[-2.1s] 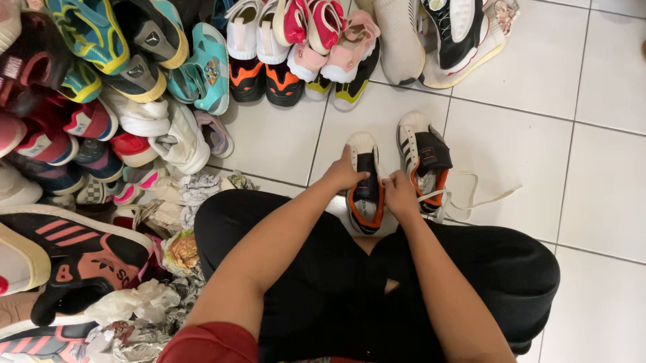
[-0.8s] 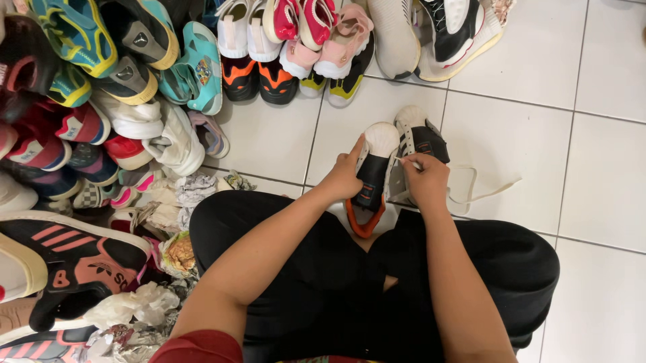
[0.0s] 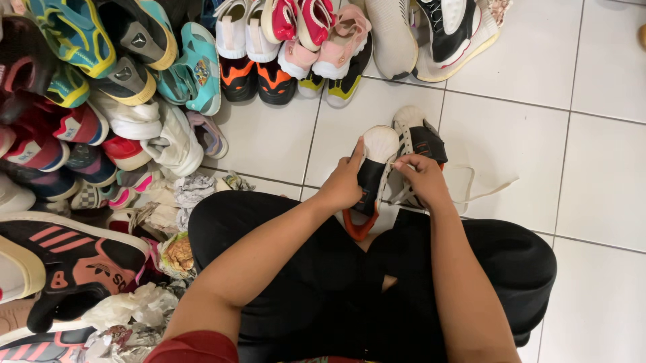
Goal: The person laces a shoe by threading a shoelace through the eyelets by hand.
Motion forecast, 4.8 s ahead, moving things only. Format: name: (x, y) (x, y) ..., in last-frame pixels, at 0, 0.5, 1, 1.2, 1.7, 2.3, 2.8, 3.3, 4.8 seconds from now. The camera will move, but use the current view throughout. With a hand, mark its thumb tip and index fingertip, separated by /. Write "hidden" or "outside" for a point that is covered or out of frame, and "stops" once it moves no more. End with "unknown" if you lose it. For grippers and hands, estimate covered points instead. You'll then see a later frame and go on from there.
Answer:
white shoelace: (459, 192) (456, 191) (454, 193) (454, 193) (451, 192) (451, 192) (446, 191) stops
left hand: (355, 187)/(359, 140) (357, 191)/(356, 140) (362, 184)/(360, 139) (358, 181)/(356, 140) (375, 164)/(374, 164) (372, 163)/(369, 161) (368, 155)/(367, 154) (341, 141)/(340, 138) (374, 161)/(371, 150)
right hand: (396, 164)/(394, 163) (393, 164)/(391, 165) (393, 159)/(393, 160) (388, 161)/(389, 166) (387, 165)/(389, 167) (374, 173)/(388, 176) (393, 170)/(394, 173) (397, 171)/(398, 172) (384, 162)/(386, 159)

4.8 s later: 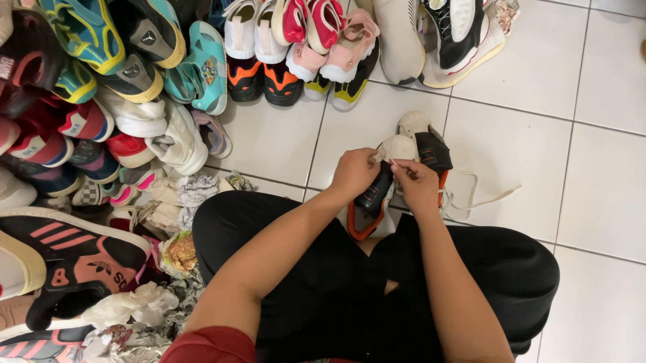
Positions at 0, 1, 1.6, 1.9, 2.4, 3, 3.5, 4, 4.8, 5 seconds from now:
black and white sneaker with orange lining: (376, 189) (377, 195) (377, 195) (379, 196) (378, 191) (374, 190) (368, 187) (366, 184) (360, 180) (360, 180)
white shoelace: (449, 197) (448, 195) (447, 196) (449, 197) (445, 196) (443, 194) (435, 195) (410, 173) (384, 156) (385, 156)
left hand: (378, 164)/(376, 154) (373, 172)/(379, 159) (374, 172)/(380, 157) (377, 174)/(380, 154) (376, 172)/(377, 151) (364, 155)/(365, 155) (344, 142)/(344, 144) (288, 108)/(293, 114) (212, 85)/(224, 92) (242, 94)/(251, 96)
right hand: (390, 166)/(391, 163) (384, 167)/(388, 171) (388, 164)/(389, 159) (405, 162)/(407, 163) (369, 182)/(377, 187) (379, 182)/(383, 192) (375, 178)/(380, 192) (374, 171)/(380, 182) (446, 166)/(441, 161) (456, 194)/(452, 175)

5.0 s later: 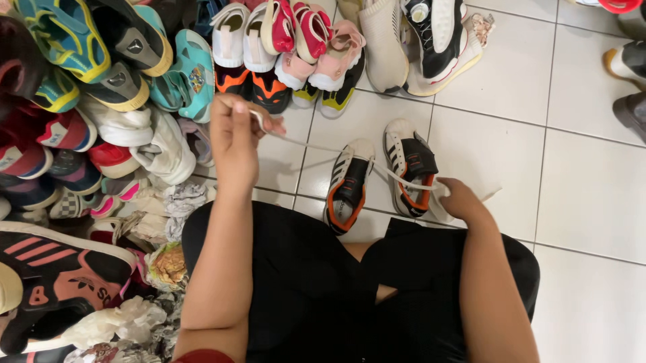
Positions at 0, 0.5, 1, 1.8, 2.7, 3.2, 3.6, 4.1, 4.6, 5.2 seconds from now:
black and white sneaker with orange lining: (348, 187) (348, 187) (348, 187) (348, 187) (348, 187) (346, 191) (348, 197) (349, 197) (346, 195) (348, 204)
white shoelace: (374, 163) (380, 167) (408, 169) (411, 150) (374, 167) (352, 157) (340, 166) (335, 154) (327, 152) (360, 173)
left hand: (234, 105)/(244, 107) (231, 103)/(242, 106) (349, 147)/(368, 139) (323, 120)/(329, 118) (337, 154)/(333, 146) (348, 152)/(345, 155) (337, 159)/(337, 163) (324, 149)/(324, 152) (309, 142)/(310, 151) (245, 138)/(248, 99)
right hand: (443, 198)/(439, 179) (442, 190)/(439, 198) (471, 182)/(462, 199) (516, 203)/(498, 218) (395, 194)/(408, 199) (343, 166)/(352, 147) (341, 172)/(346, 152) (344, 174)/(345, 154) (340, 173)/(344, 154) (397, 175)/(396, 183)

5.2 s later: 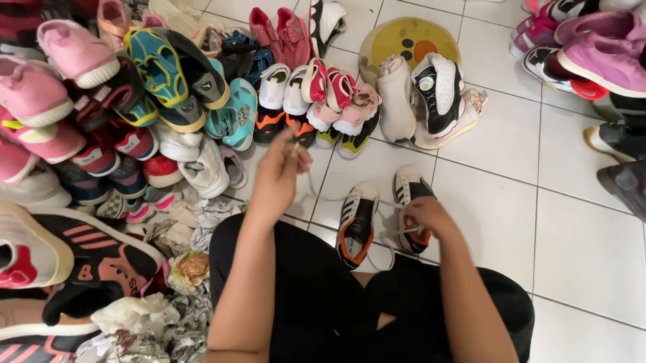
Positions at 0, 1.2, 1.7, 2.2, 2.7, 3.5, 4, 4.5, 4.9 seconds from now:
white shoelace: (373, 201) (511, 158) (503, 148) (487, 189) (384, 206) (355, 200) (344, 202) (342, 198) (341, 197)
left hand: (291, 156)/(298, 128) (508, 157)/(530, 153) (504, 126)/(514, 131) (453, 118)/(475, 121) (350, 174)/(348, 174) (351, 197)/(351, 198) (343, 194)/(344, 200) (337, 199)/(337, 201) (334, 194)/(334, 196)
right hand: (404, 210)/(402, 218) (515, 161)/(520, 196) (522, 150)/(523, 167) (552, 152)/(537, 160) (393, 187)/(395, 182) (355, 202)/(357, 192) stops

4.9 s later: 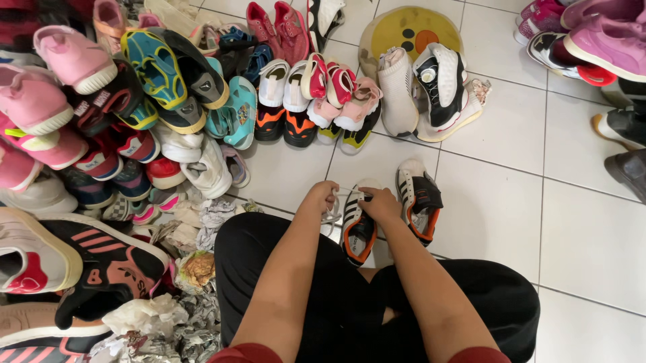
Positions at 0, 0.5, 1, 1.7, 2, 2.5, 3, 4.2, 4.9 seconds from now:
black and white sneaker with orange lining: (360, 224) (367, 244) (367, 244) (367, 244) (367, 244) (367, 244) (367, 244) (366, 241) (364, 228)
white shoelace: (344, 194) (387, 195) (494, 173) (481, 152) (444, 202) (437, 214) (453, 226) (496, 196) (497, 182)
left hand: (337, 191)/(337, 192) (355, 158)/(367, 159) (492, 134)/(528, 113) (447, 148)/(435, 181) (433, 189)/(438, 208) (435, 202)/(444, 217) (427, 209)/(445, 200) (386, 209)/(394, 215) (367, 190)/(372, 185)
right hand: (359, 201)/(360, 190) (410, 173)/(407, 162) (548, 153)/(517, 122) (565, 184)/(550, 158) (481, 197)/(486, 166) (470, 195)/(442, 205) (450, 205)/(447, 189) outside outside

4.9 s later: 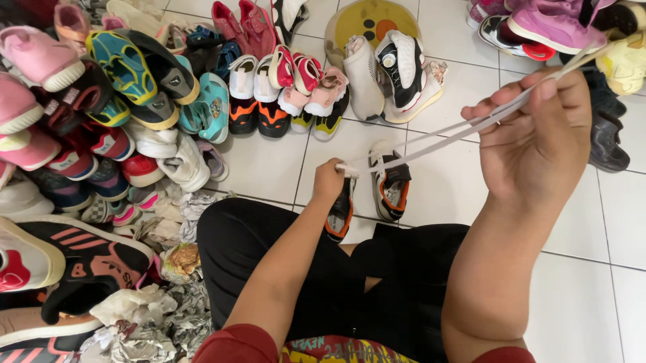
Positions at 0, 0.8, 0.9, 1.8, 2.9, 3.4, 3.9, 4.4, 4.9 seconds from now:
white shoelace: (444, 139) (433, 106) (440, 103) (475, 84) (437, 163) (403, 185) (324, 175) (296, 182) (293, 184)
left hand: (340, 169)/(344, 164) (381, 123)/(385, 114) (395, 114)/(400, 102) (482, 122)/(439, 139) (434, 136)/(439, 130) (342, 82)/(358, 90) (332, 166)/(330, 163) (330, 173)/(330, 178) (329, 174)/(328, 178)
right hand: (541, 86)/(530, 90) (507, 46)/(495, 51) (501, 48)/(487, 45) (501, 16)/(497, 17) (487, 120)/(490, 123) (472, 113)/(477, 108) (361, 178)/(363, 169) (339, 184)/(339, 174) (336, 185)/(335, 175)

